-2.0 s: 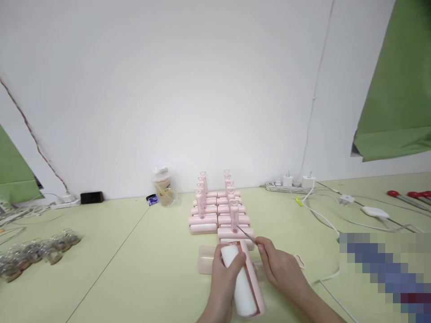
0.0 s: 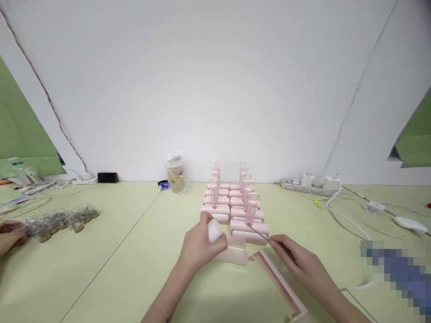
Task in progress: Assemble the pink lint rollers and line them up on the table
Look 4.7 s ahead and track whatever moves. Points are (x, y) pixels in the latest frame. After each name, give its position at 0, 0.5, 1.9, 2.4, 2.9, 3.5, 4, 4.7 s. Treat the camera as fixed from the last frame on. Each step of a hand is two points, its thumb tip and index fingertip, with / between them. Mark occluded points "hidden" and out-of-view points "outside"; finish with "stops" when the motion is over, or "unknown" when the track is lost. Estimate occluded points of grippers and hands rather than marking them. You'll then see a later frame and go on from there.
small metal screwdriver: (261, 234) (252, 258) hidden (218, 203) (222, 216) (228, 232) (236, 233) (319, 270)
white lint paper roll: (214, 231) (220, 244) (222, 222) (224, 218) (223, 216) (221, 214) (218, 209) (231, 241)
pink roller frame: (280, 284) hidden hidden hidden hidden hidden (290, 298) (282, 283)
left hand: (221, 234)/(215, 225) (224, 247)/(221, 240) (229, 213)/(221, 206) (231, 208)/(221, 194) unknown
right hand: (271, 245)/(268, 248) (253, 257)/(247, 262) (224, 244)/(223, 218) (225, 237)/(221, 233) (225, 235)/(219, 228) (226, 234)/(222, 237) (237, 235)/(231, 236) (297, 252)/(303, 265)

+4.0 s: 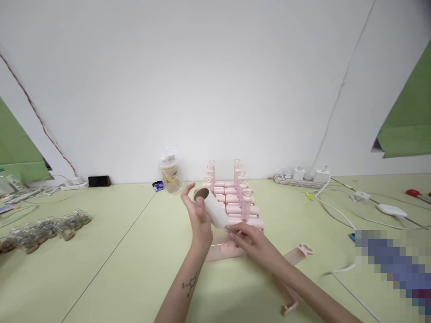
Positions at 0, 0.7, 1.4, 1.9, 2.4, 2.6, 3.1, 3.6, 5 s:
small metal screwdriver: (232, 231) (312, 261) (292, 281) (298, 262) (304, 242) (307, 232) (293, 306) (269, 259) hidden
white lint paper roll: (213, 208) (227, 239) (198, 230) (191, 231) stops
pink roller frame: (286, 292) (278, 277) (272, 277) (237, 286) (180, 276) (246, 267) (255, 246) stops
clear pink roller handle: (292, 257) (290, 260) (284, 270) (254, 297) (276, 257) (285, 240) (261, 284) (245, 261) (219, 293)
pink heart-shaped handle cap: (306, 249) hidden hidden hidden hidden (300, 273) (274, 256) (251, 241) (303, 237)
translucent pink roller cover: (224, 251) (230, 251) (202, 238) (193, 239) stops
left hand: (201, 196)/(198, 191) (230, 244)/(234, 227) (209, 237)/(204, 226) (248, 288)/(244, 280) (191, 265)/(193, 258) (252, 284)/(246, 258) (253, 242)/(276, 289) (259, 257)/(255, 263) (218, 311)/(221, 294)
right hand: (233, 233)/(228, 234) (291, 245)/(297, 257) (295, 272)/(280, 266) (259, 304)/(260, 303) unknown

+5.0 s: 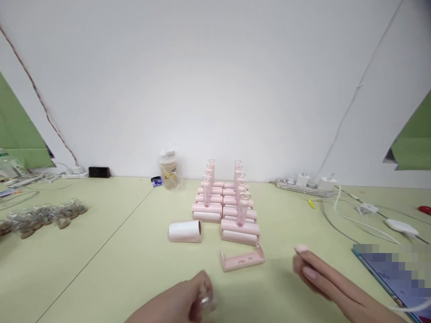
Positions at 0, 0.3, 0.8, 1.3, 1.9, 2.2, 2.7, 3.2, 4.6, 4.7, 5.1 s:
small metal screwdriver: hidden hidden (309, 229) (317, 221) (318, 225) (319, 226) (320, 225) (286, 232) (308, 235) (309, 235) (253, 270)
pink roller frame: (242, 260) (239, 262) (290, 229) (297, 241) (297, 241) (297, 241) (312, 233) (300, 233) stops
clear pink roller handle: (205, 299) (255, 316) (291, 257) (277, 237) (266, 221) (265, 222) (266, 225) (270, 234) stops
pink heart-shaped handle cap: (301, 250) (261, 243) (294, 241) (323, 240) (325, 227) stops
white lint paper roll: (240, 236) (240, 236) (240, 236) (240, 236) (240, 236) (240, 236) (240, 236) (241, 239) (206, 260) (205, 260) (218, 266)
pink roller frame: (240, 228) (240, 228) (240, 228) (240, 228) (240, 228) (240, 228) (240, 228) (241, 228) (219, 261) (218, 261) (230, 262)
clear pink roller handle: (242, 213) (242, 213) (242, 213) (242, 213) (242, 213) (242, 213) (242, 213) (242, 213) (247, 257) (246, 260) (240, 275)
pink heart-shaped handle cap: (245, 197) (245, 197) (245, 197) (245, 197) (245, 197) (245, 197) (245, 197) (245, 197) (285, 255) (285, 263) (285, 266)
left hand: (203, 317)/(208, 299) (247, 318)/(253, 305) (289, 237)/(279, 220) (280, 236)/(276, 217) (286, 237)/(276, 219) (278, 237)/(277, 220) (278, 246)/(277, 225) (232, 241)/(235, 227) (219, 246)/(218, 247) (219, 249)/(215, 245) (231, 271)/(224, 261)
right hand: (299, 266)/(292, 271) (258, 262)/(254, 257) (302, 233)/(312, 243) (315, 225)/(313, 227) (343, 243)/(362, 256) (309, 233)/(315, 238) (310, 226)/(318, 237) (267, 230)/(266, 231) (279, 247)/(272, 240) (289, 235)/(285, 228) (250, 273)/(239, 266)

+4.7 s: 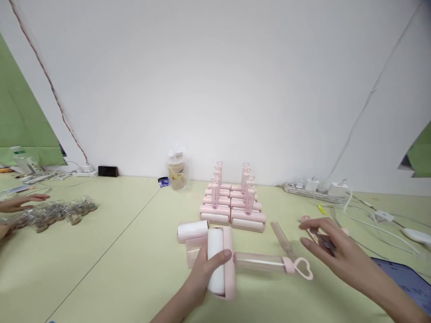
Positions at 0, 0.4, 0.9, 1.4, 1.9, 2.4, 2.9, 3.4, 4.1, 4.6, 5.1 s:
small metal screwdriver: (323, 240) (265, 274) (270, 275) (247, 253) (262, 257) (265, 249) (260, 269) (259, 268) (230, 223) (222, 206) (197, 207)
white lint paper roll: (215, 261) (229, 268) (234, 273) (235, 278) (239, 288) (227, 277) (226, 274) (225, 272) (190, 266) (210, 227) (203, 223)
pink roller frame: (229, 263) (242, 265) (247, 268) (251, 282) (256, 292) (270, 293) (273, 304) stops
clear pink roller handle: (260, 262) (254, 278) (257, 283) hidden hidden hidden hidden hidden hidden hidden hidden
pink heart-shaped handle cap: (299, 267) (300, 271) (300, 275) (301, 279) (314, 291) (327, 304) (342, 318) stops
left hand: (230, 251)/(225, 247) (242, 273)/(234, 263) (244, 275)/(239, 267) (250, 264)/(240, 255) (260, 280)/(246, 263) (236, 258)/(226, 245) (234, 265)/(227, 245) (234, 264)/(229, 249) (202, 247)/(198, 240) (217, 226)/(210, 209) (211, 218)/(188, 196)
right hand: (301, 240)/(296, 233) (263, 276)/(250, 269) (265, 274)/(251, 252) (261, 269)/(243, 242) (255, 258)/(249, 252) (262, 252)/(255, 252) (259, 269)/(246, 262) (258, 273)/(246, 271) (226, 223)/(221, 228) (218, 213)/(208, 204) (204, 253)/(203, 214)

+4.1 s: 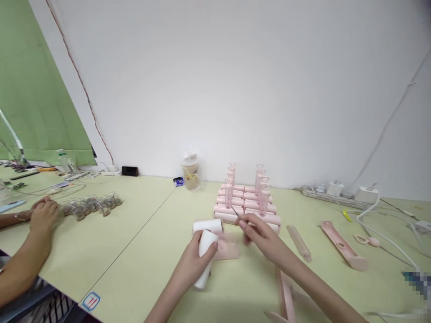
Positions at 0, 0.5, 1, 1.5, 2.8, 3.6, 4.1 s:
small metal screwdriver: (244, 221) (236, 204) (212, 205) (211, 205) hidden hidden hidden
white lint paper roll: (205, 258) (225, 224) (218, 220) (215, 221) (213, 227) (214, 221) (226, 246)
left hand: (217, 241)/(213, 235) (231, 223)/(224, 207) (226, 215)/(204, 194) (223, 216)/(207, 196) (220, 220)/(207, 212) (224, 225)/(217, 206) (235, 259)/(236, 235)
right hand: (240, 221)/(235, 226) (232, 210)/(223, 202) (219, 247)/(217, 212) (219, 245)/(216, 216) outside/(231, 318) (241, 246)/(234, 241) (276, 249)/(268, 249)

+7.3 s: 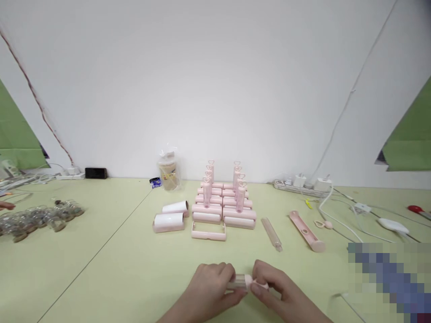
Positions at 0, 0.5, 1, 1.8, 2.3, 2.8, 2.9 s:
pink roller frame: (209, 234) (209, 234) (209, 234) (209, 234) (209, 234) (258, 211) (281, 202)
clear pink roller handle: (236, 284) (240, 285) (246, 287) (267, 229) (263, 227) (260, 225) (259, 224)
pink heart-shaped handle cap: (256, 284) (294, 250) (323, 223) (326, 236) (327, 245) (327, 245) hidden

